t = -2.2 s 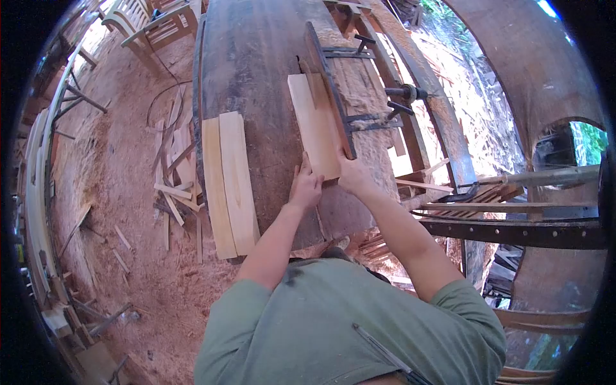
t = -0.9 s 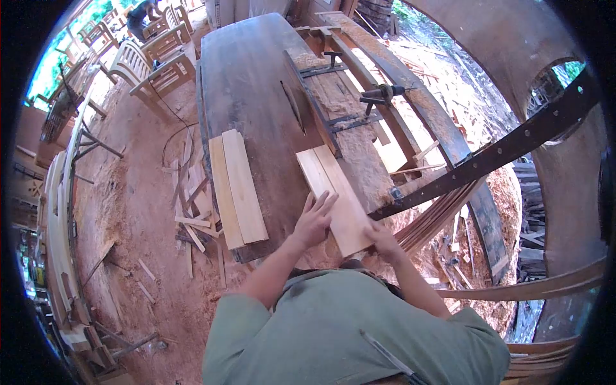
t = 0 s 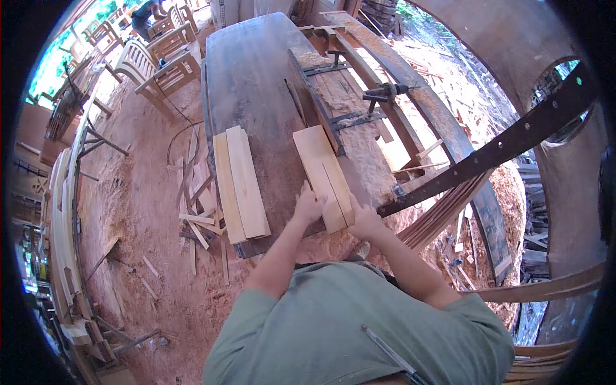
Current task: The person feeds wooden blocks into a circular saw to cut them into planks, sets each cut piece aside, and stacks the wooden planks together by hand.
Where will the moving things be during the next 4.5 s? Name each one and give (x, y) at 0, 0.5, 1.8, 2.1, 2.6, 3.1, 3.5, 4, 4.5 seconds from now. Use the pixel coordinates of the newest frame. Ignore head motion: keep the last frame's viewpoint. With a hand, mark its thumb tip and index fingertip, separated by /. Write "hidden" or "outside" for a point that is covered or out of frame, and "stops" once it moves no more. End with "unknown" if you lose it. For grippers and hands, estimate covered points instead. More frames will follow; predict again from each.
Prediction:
thick wooden block: (327, 177) (327, 172) (317, 132) (316, 129) (321, 144) (342, 181) (323, 187) (335, 186) (333, 173)
sawn pale wooden plank: hidden hidden hidden hidden hidden (319, 183) (271, 167) (223, 182) (224, 186)
left hand: (327, 195)/(315, 185) (329, 195)/(323, 192) (310, 151)/(306, 148) (310, 148)/(306, 150) (316, 165)/(308, 157) (334, 196)/(320, 189) (293, 186)/(284, 184) (236, 198)/(225, 191) (297, 181)/(286, 170)
right hand: (355, 220)/(356, 195) (360, 218)/(353, 191) (340, 165)/(334, 150) (340, 162)/(333, 147) (347, 186)/(340, 168) (358, 212)/(364, 214) (332, 223)/(343, 200) (355, 225)/(343, 214) (355, 235)/(356, 203)

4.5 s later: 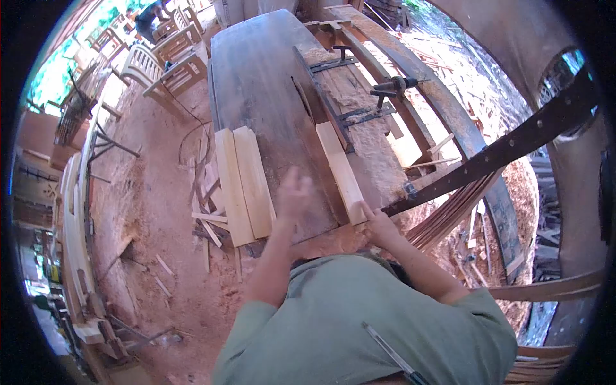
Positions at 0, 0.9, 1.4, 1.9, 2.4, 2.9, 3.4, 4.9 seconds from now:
thick wooden block: (342, 171) (334, 150) (328, 138) (323, 127) (319, 116) (333, 147) (345, 186) (338, 162)
left hand: (305, 181)/(294, 170) (346, 175)/(338, 170) (337, 159)/(335, 160) (339, 168)/(337, 168) (333, 154)/(332, 156) (348, 184)/(337, 172) (340, 207)/(341, 200) (353, 190)/(349, 190)
right hand: (365, 234)/(366, 202) (365, 193)/(356, 172) (357, 180)/(348, 158) (345, 164)/(342, 149) (348, 158)/(339, 143) (357, 195)/(353, 176) (366, 221)/(362, 207) (371, 213)/(362, 186)

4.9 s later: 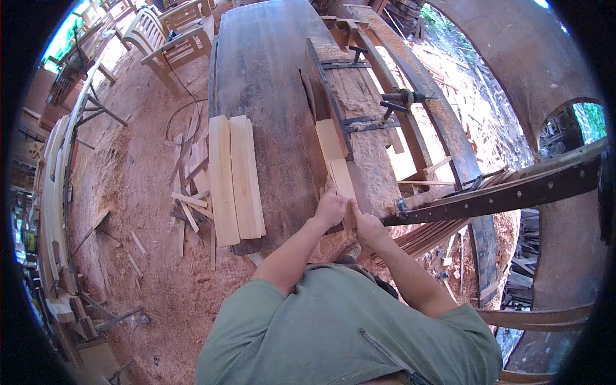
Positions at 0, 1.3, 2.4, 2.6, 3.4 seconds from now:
thick wooden block: (336, 168) (326, 124) (344, 194) (341, 193) (249, 175)
thin wooden strip: hidden (315, 123) (320, 202) (267, 181) hidden
left hand: (346, 200)/(342, 199) (334, 168)/(334, 170) (328, 250)/(329, 246) (286, 253)/(285, 244) (223, 182)/(228, 179)
right hand: (361, 226)/(356, 198) (344, 169)/(345, 161) (349, 245)/(368, 221) (339, 243)/(352, 225) (255, 173)/(244, 174)

